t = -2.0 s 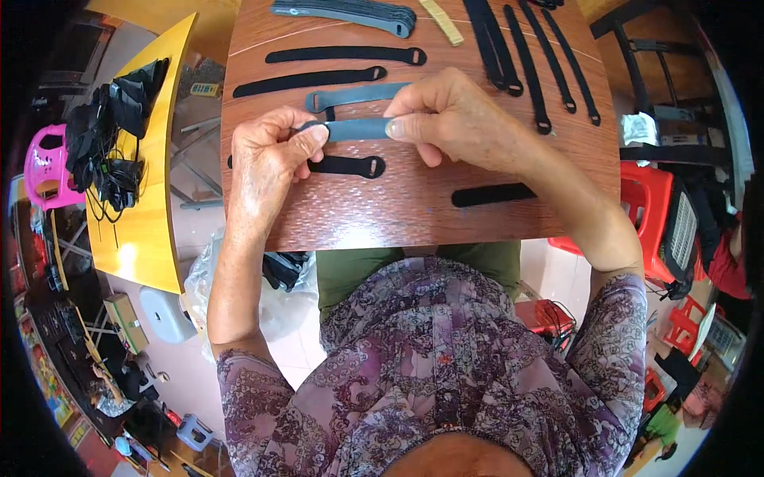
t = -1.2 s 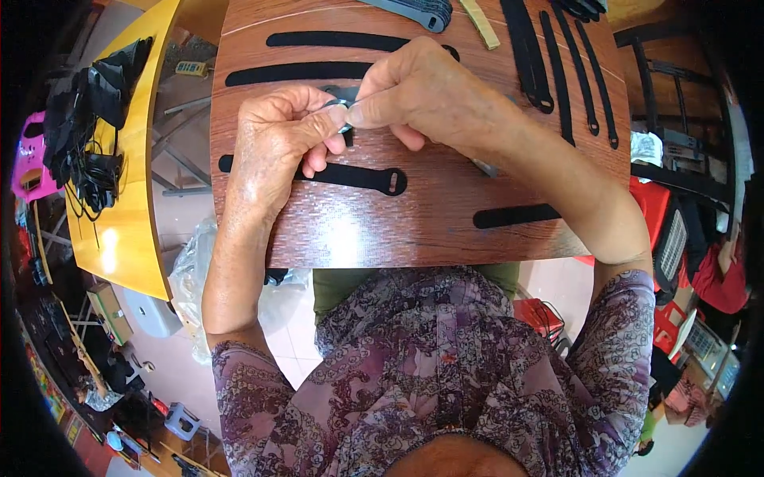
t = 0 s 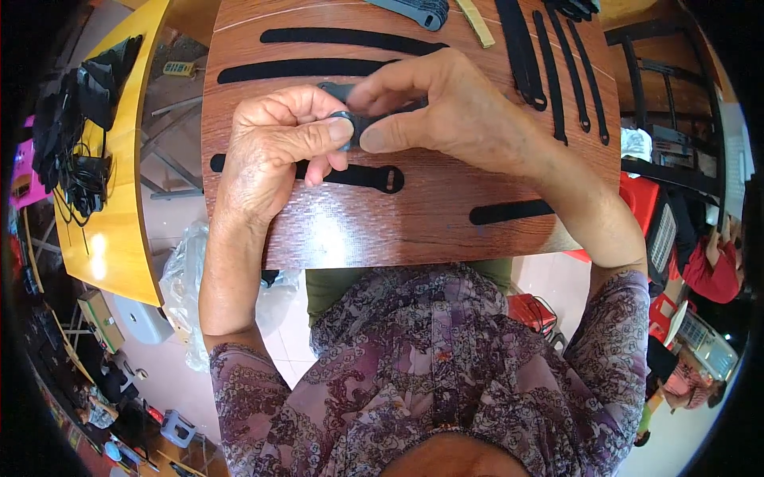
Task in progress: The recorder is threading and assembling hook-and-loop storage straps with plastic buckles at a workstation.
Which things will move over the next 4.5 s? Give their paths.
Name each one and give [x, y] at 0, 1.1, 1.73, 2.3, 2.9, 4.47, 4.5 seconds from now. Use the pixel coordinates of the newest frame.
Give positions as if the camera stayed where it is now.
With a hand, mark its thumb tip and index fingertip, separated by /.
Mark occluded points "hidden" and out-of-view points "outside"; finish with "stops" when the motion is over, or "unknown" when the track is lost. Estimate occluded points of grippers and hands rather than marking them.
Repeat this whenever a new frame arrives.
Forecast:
grey Wrap-It hook-and-loop strap: [362, 122] [328, 101] [376, 115] stops
left hand: [349, 119]/[347, 119] [296, 106]/[315, 107] [292, 118]/[311, 107] [292, 117]/[308, 105] stops
right hand: [371, 137]/[375, 107] [336, 106]/[340, 108] [335, 106]/[349, 108] [337, 114]/[351, 115] [338, 110]/[354, 112] stops

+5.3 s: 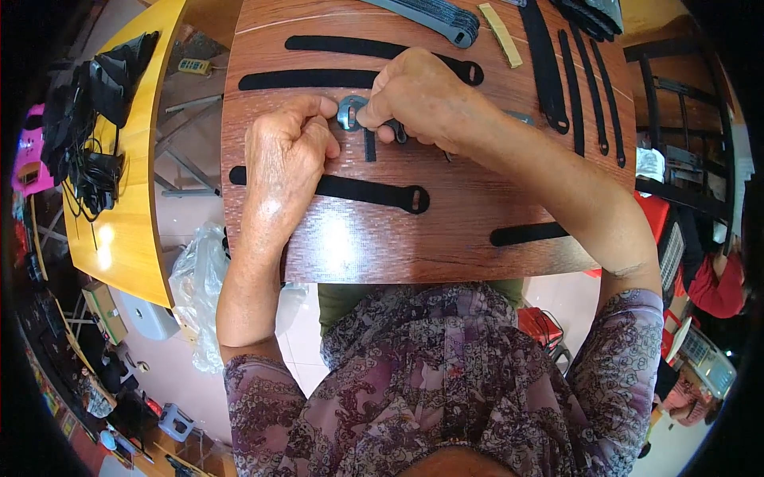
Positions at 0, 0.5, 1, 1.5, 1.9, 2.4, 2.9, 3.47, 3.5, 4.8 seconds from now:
grey Wrap-It hook-and-loop strap: [399, 132] [399, 132] [400, 129] [397, 127] [398, 124] [396, 124] [395, 124] [402, 124] [402, 124] [444, 124]
left hand: [318, 122]/[333, 113] [318, 122]/[333, 110] [320, 120]/[334, 114] [321, 121]/[333, 113] [324, 122]/[335, 114] [330, 114]/[335, 114] [336, 112]/[331, 113] stops
right hand: [367, 125]/[379, 129] [367, 126]/[383, 129] [365, 122]/[381, 125] [367, 121]/[378, 124] [371, 124]/[380, 125] [364, 118]/[374, 123] [367, 114]/[374, 120] [369, 119]/[381, 123] [368, 121]/[381, 125] [521, 134]/[524, 143]

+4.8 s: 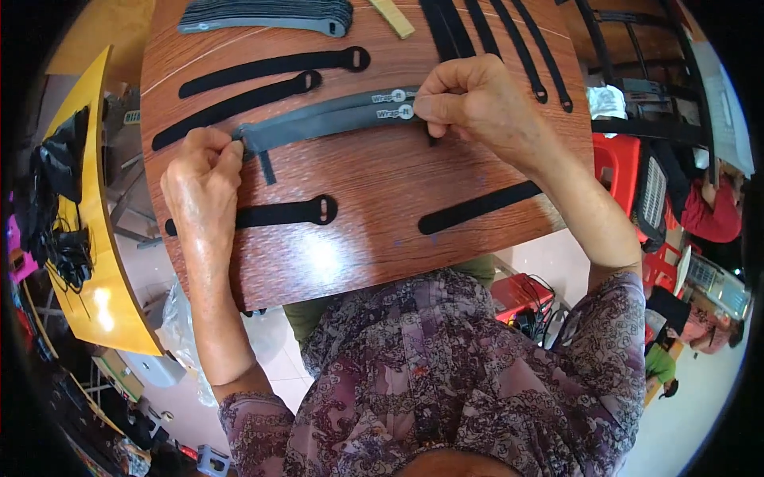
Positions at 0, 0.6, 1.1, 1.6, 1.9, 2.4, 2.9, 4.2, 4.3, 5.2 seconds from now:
grey Wrap-It hook-and-loop strap: [334, 123] [346, 121] stops
right hand: [424, 107]/[431, 116] [436, 106]/[436, 112] [451, 109]/[447, 106] [451, 110]/[456, 95] [452, 107]/[457, 95] [450, 107]/[455, 96] [454, 104]/[452, 94] [448, 104]/[451, 100] [453, 102]/[455, 102] [454, 100]/[461, 99]

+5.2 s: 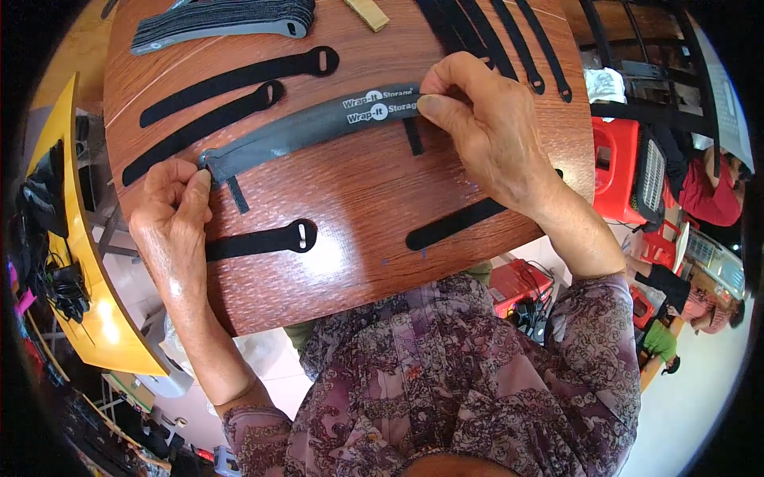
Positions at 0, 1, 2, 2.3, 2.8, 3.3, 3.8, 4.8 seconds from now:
grey Wrap-It hook-and-loop strap: [313, 129] [256, 148] [322, 114] [313, 119] [282, 125] [246, 138] [235, 141] [291, 122]
left hand: [200, 175]/[198, 174] [398, 133]/[374, 123] [268, 106]/[281, 117] [236, 116]/[249, 119] [171, 134]/[190, 121] [109, 177]/[121, 192] [91, 193]/[105, 204] [194, 130]/[225, 108]
right hand: [431, 99]/[439, 97] [425, 96]/[426, 96] [407, 98]/[419, 92] [404, 92]/[419, 91] [395, 92]/[420, 90] [397, 92]/[416, 88] [403, 93]/[422, 89] [354, 101]/[358, 73]

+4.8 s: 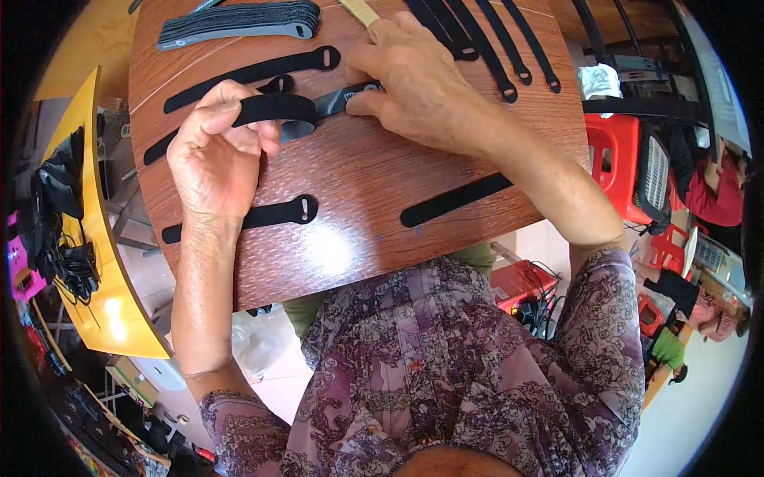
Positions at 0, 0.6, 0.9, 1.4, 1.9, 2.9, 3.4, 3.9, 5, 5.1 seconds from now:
grey Wrap-It hook-and-loop strap: [301, 109] [309, 104] [313, 102] [317, 102] [314, 101] [317, 102] [321, 100] [320, 101] [314, 125] [313, 126]
left hand: [217, 111]/[244, 95] [231, 98]/[254, 80] [236, 95]/[260, 80] [244, 94]/[265, 82] [238, 96]/[261, 81] [243, 92]/[265, 83] [249, 89]/[270, 83] [260, 89]/[278, 89] [252, 145]/[242, 121] [252, 146]/[243, 120]
right hand: [357, 94]/[360, 69] [356, 91]/[365, 69] [366, 98]/[371, 78] [368, 89]/[373, 70] [381, 82]/[387, 66] [410, 39]/[418, 39] [354, 87]/[382, 76] [353, 91]/[372, 79] [375, 111]/[387, 101] [375, 113]/[387, 103]

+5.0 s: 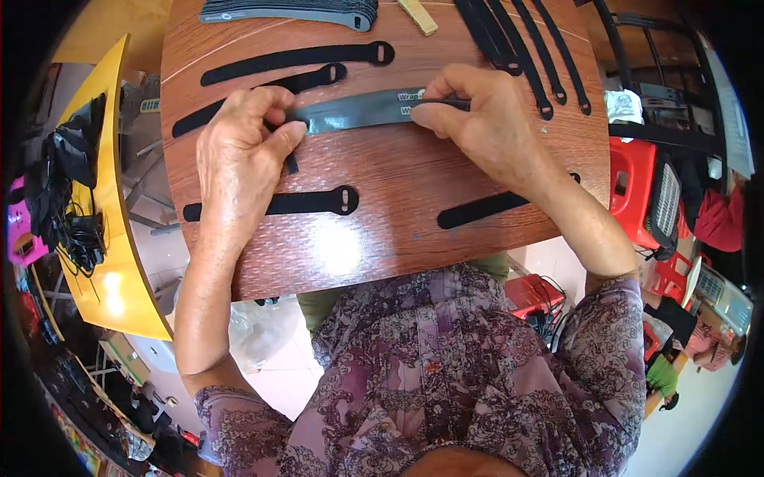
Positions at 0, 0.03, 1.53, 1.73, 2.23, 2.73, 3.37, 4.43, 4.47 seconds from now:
grey Wrap-It hook-and-loop strap: [362, 117] [361, 117] [299, 180] [273, 203] [333, 129] [359, 116] [373, 117] stops
left hand: [293, 128]/[286, 103] [293, 129]/[287, 102] [359, 85]/[363, 66] [362, 84]/[355, 66] [360, 78]/[351, 64] [291, 131]/[279, 109] [290, 139]/[276, 116] stops
right hand: [424, 111]/[435, 103] [424, 112]/[435, 104] [318, 185]/[329, 170] [290, 216]/[303, 202] [392, 150]/[393, 136] [430, 109]/[438, 107] [455, 113]/[461, 112] [473, 106]/[477, 114] [473, 105]/[476, 114]

